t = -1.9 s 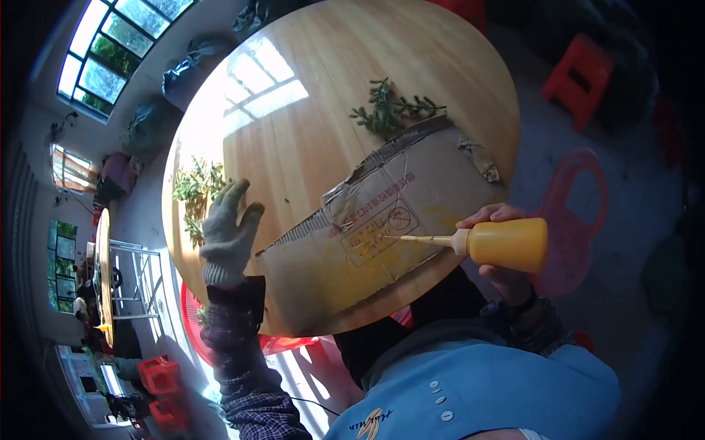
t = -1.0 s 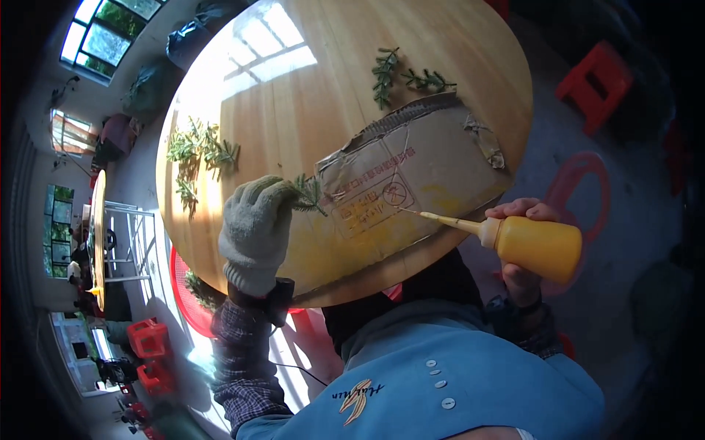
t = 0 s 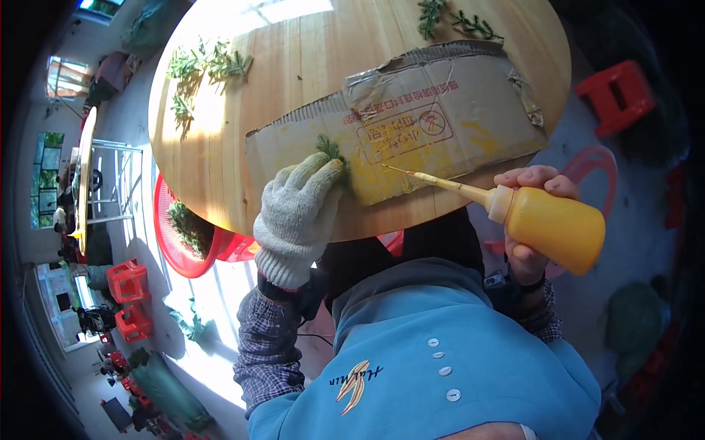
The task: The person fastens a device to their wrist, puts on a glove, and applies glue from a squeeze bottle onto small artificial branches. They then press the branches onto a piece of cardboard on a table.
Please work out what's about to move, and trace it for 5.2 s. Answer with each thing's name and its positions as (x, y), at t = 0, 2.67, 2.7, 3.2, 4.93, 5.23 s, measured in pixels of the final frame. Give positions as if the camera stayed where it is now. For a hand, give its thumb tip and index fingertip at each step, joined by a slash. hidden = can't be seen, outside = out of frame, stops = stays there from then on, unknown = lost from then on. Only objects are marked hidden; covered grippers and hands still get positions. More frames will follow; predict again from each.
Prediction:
yellow squeeze glue bottle: (550, 227) (414, 217) (415, 217) (426, 222) (448, 225) (456, 226)
left hand: (331, 186)/(334, 164) (332, 166)/(310, 144) stops
right hand: (513, 272)/(547, 182) (373, 226)/(398, 178) (373, 226)/(400, 179) (382, 227)/(414, 182) (403, 239)/(437, 185) (410, 241)/(446, 187)

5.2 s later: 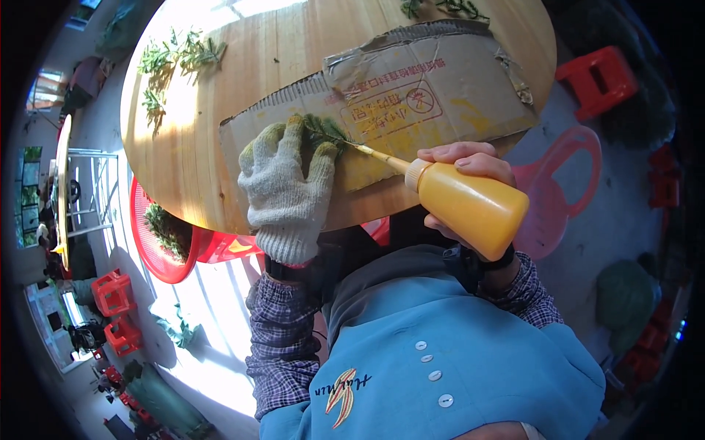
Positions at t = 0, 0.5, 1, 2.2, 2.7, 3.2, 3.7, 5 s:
yellow squeeze glue bottle: (469, 207) (485, 206) (484, 211) (568, 151) (553, 132) (562, 116) (506, 72) (538, 86)
small green artificial pine sprig: (325, 131) hidden hidden hidden (113, 260) hidden hidden hidden
small green artificial pine sprig: (411, 8) (411, 8) (411, 8) (411, 8) (411, 8) (411, 8) (411, 8) (315, 115)
right hand: (417, 228)/(456, 163) (435, 231)/(472, 166) (429, 232)/(470, 168) (518, 165)/(521, 137) (534, 139)/(528, 103) (545, 117)/(532, 93) (491, 78)/(496, 49) (529, 94)/(520, 56)

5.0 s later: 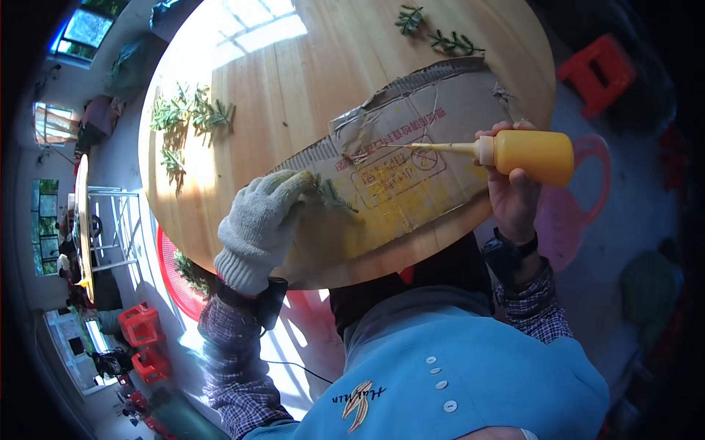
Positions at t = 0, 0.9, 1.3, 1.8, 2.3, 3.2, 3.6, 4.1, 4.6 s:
yellow squeeze glue bottle: (529, 156) (501, 224) (412, 277) (409, 276) (412, 281) (414, 304) (415, 295) (432, 290) (451, 287)
small green artificial pine sprig: (329, 195) (337, 209) (330, 206) (329, 206) (329, 206) (331, 205) stops
left hand: (298, 205)/(304, 178) (338, 253)/(327, 226) stops
right hand: (518, 172)/(512, 121) (485, 245)/(492, 167) (373, 290)/(399, 243) (371, 284)/(394, 244) (374, 284)/(397, 254) (379, 308)/(400, 279) (380, 296)/(401, 271) (393, 293)/(420, 262) (412, 302)/(441, 256)

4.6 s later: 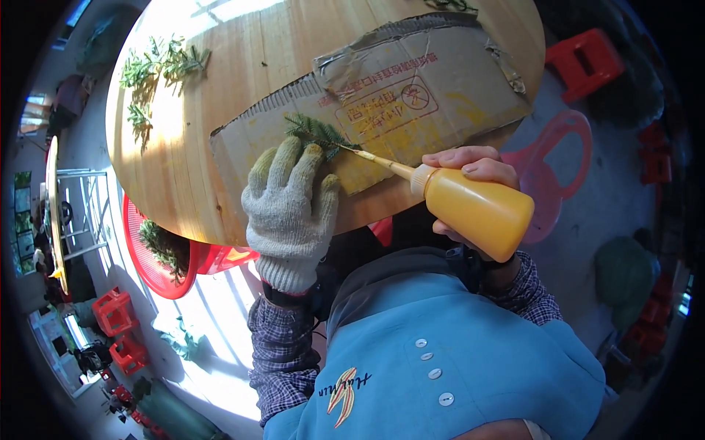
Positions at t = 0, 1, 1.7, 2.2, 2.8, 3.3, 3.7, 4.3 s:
yellow squeeze glue bottle: (475, 210) (509, 198) (585, 158) (595, 139) (590, 174) (546, 170) (495, 156) (480, 162)
small green artificial pine sprig: (317, 133) (321, 135) (331, 144) stops
small green artificial pine sprig: outside outside outside outside (354, 106) (358, 106) (354, 104) (353, 105)
left hand: (325, 178)/(312, 151) (327, 178)/(317, 148) (368, 16)/outside outside (331, 88)/(351, 73) (352, 140)/(359, 96) (352, 143)/(351, 104) (348, 142)/(348, 105)
right hand: (424, 235)/(463, 171) (464, 230)/(498, 160) (562, 182)/(578, 130) (573, 153)/(588, 114) (567, 210)/(582, 140) (497, 199)/(539, 123) (439, 174)/(486, 110) (426, 176)/(470, 118)

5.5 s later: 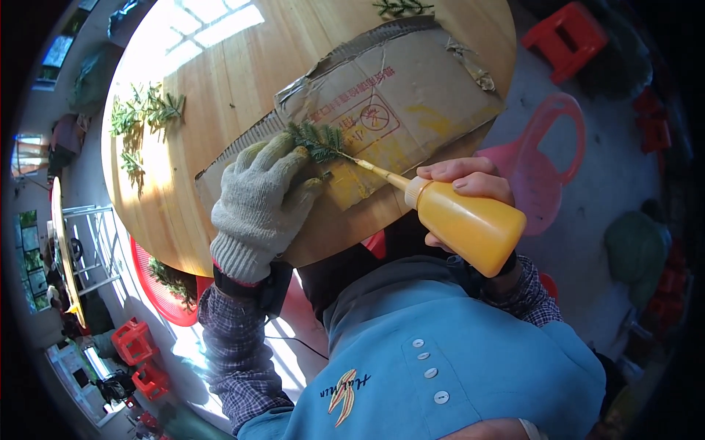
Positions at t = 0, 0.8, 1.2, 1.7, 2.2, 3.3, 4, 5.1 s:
yellow squeeze glue bottle: (467, 223) (583, 150) (585, 141) (570, 191) (496, 165) (365, 150) (428, 120) (415, 143)
small green artificial pine sprig: (319, 142) (333, 124) stops
small green artificial pine sprig: (402, 8) (402, 8) (357, 26) (299, 105) (304, 110) (304, 106) (326, 83) hidden
left hand: (310, 184)/(300, 152) outside outside/(351, 0) (274, 89)/(270, 73) (283, 153)/(284, 114) (280, 150)/(277, 117) (315, 117)/(315, 84) unknown
right hand: (418, 242)/(457, 186) (551, 171)/(576, 122) (562, 167)/(576, 114) (529, 225)/(562, 149) (438, 207)/(478, 110) (326, 174)/(335, 109) (378, 138)/(409, 70) (361, 168)/(391, 96)

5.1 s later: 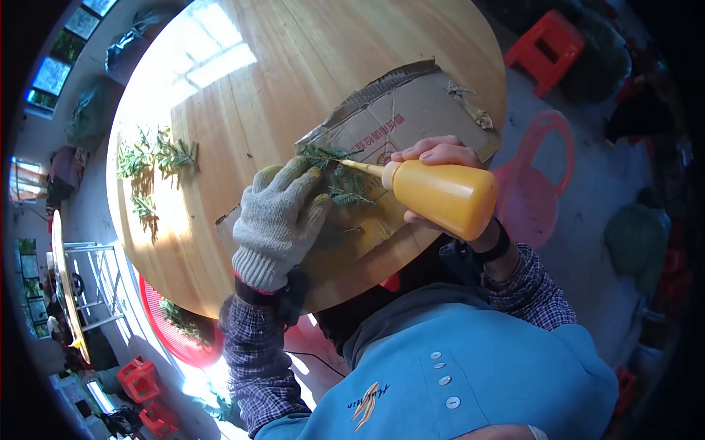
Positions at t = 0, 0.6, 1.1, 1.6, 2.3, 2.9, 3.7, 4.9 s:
yellow squeeze glue bottle: (442, 197) (480, 165) (488, 147) (496, 129) (501, 128) (583, 103) (519, 49) (502, 64)
small green artificial pine sprig: hidden (336, 145) (337, 143) (338, 137) (338, 144) (345, 125) (356, 114) (335, 163)
right hand: (397, 219)/(422, 159) (432, 197)/(457, 135) (442, 186)/(459, 124) (456, 170)/(467, 112) (461, 159)/(468, 110) (527, 118)/(543, 77) (508, 60)/(512, 40) (381, 205)/(346, 147)

